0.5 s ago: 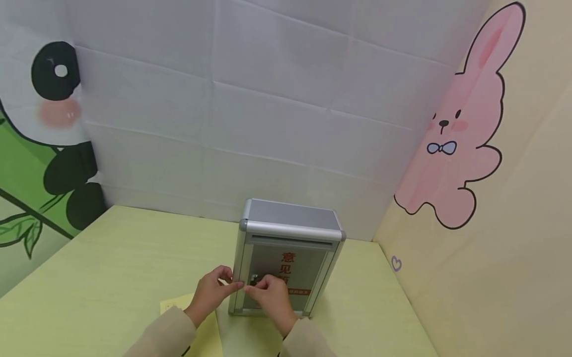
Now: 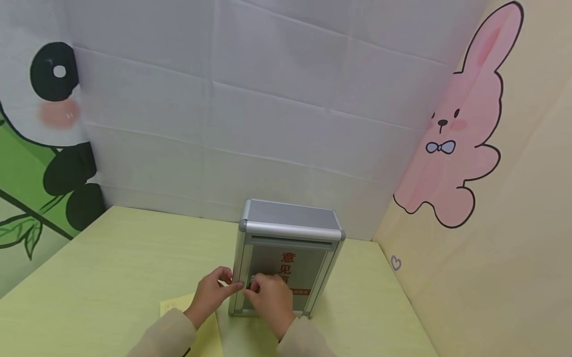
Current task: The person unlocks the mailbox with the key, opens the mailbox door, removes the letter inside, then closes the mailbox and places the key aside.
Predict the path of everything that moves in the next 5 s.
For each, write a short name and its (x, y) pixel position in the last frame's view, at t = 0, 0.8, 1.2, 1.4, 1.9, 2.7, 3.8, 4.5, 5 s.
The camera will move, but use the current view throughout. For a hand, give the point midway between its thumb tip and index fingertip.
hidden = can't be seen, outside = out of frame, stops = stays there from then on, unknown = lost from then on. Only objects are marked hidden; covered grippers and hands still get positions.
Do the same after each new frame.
small black-headed key: (251, 285) (252, 287) (251, 287) (252, 288) (251, 289) (251, 293) (260, 323) (259, 331) hidden
right hand: (241, 293) (242, 290) (243, 289) (242, 290) (242, 291) (242, 296) (256, 329) (252, 335) (255, 348)

